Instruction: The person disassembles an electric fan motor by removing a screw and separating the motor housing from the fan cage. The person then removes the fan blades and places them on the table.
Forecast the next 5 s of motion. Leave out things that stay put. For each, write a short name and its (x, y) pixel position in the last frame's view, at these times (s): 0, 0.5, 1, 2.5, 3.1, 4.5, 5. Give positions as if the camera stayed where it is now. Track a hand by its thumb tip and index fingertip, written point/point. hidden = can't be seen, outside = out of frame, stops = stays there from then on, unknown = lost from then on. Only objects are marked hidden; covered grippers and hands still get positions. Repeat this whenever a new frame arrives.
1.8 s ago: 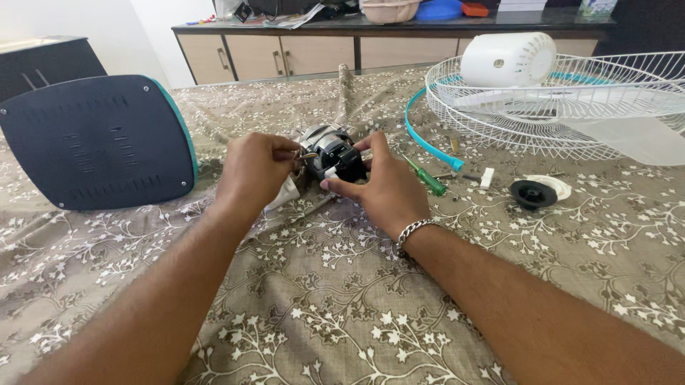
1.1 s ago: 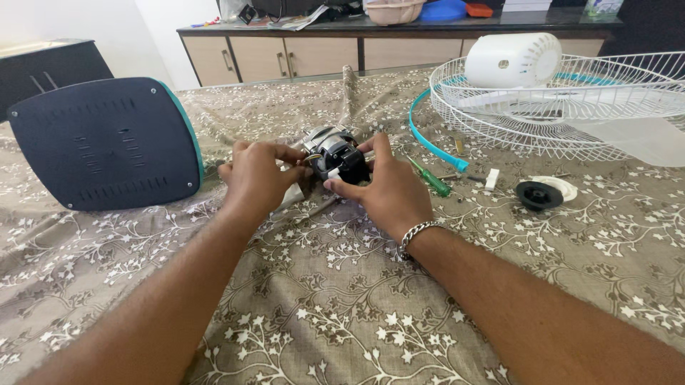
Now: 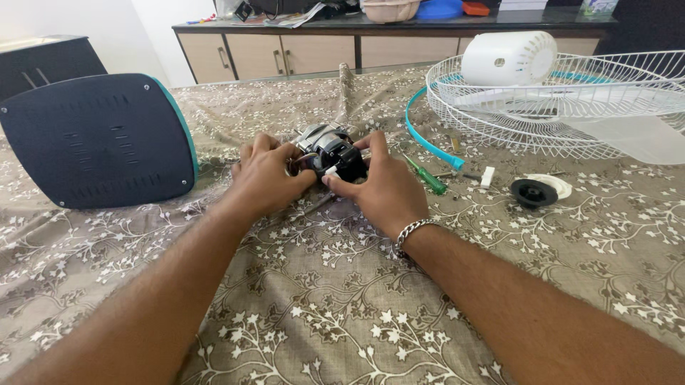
left hand: (308, 180)/(293, 154) (297, 179)/(292, 163) (307, 181)/(291, 163) (293, 186)/(288, 176) (300, 199)/(299, 191) (271, 141)/(264, 140) (257, 135)/(270, 144)
right hand: (326, 184)/(362, 150) (326, 184)/(361, 151) (326, 187)/(361, 152) (315, 201)/(320, 148) (318, 201)/(324, 148) (325, 176)/(355, 152) (334, 180)/(358, 151)

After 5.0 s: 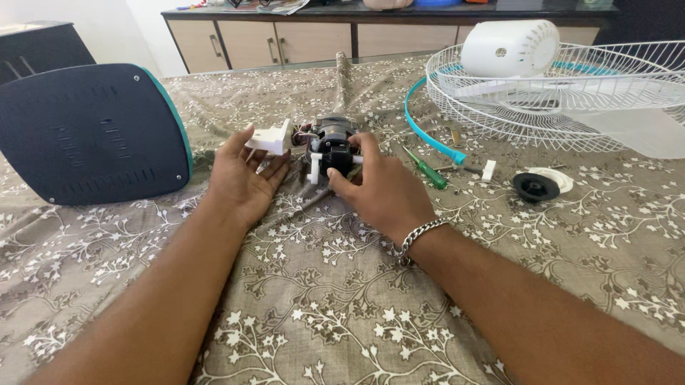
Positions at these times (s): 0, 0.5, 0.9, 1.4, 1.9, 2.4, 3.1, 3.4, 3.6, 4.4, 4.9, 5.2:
metal fan motor with white plastic bracket: (331, 144) (334, 146) (337, 143) (340, 138) (343, 132) (340, 122) (315, 136) (307, 136) (294, 125) (319, 137) (326, 151) (329, 153)
left hand: (249, 128)/(264, 137) (265, 144)/(278, 140) (265, 145)/(280, 149) (264, 133)/(283, 137) (283, 138)/(278, 146) (263, 121)/(289, 120) (304, 152)/(298, 111) (314, 146)/(270, 106) (322, 148)/(269, 89) (338, 171)/(318, 103) (344, 184)/(326, 117) (345, 190)/(336, 125)
right hand: (331, 175)/(356, 144) (326, 178)/(371, 143) (324, 179)/(372, 143) (331, 166)/(373, 145) (361, 124)/(362, 139) (352, 126)/(363, 134) (358, 124)/(343, 146) (359, 121)/(334, 152) (381, 109)/(359, 123) (362, 149)/(354, 116) (342, 154)/(333, 125) (339, 152)/(346, 136)

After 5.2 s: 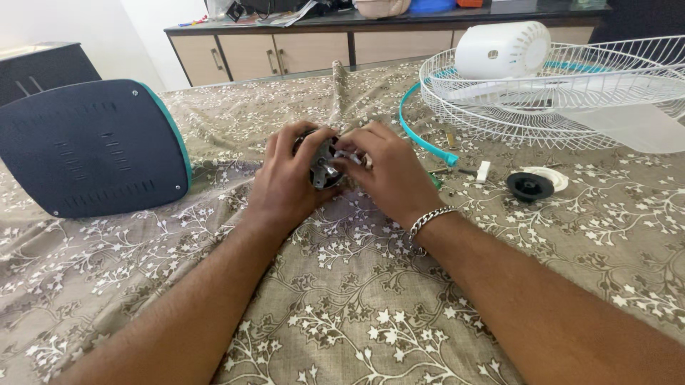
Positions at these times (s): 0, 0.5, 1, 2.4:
right hand: (332, 159)/(339, 142) (351, 136)/(363, 135) (348, 148)/(359, 133) (510, 78)/(496, 57)

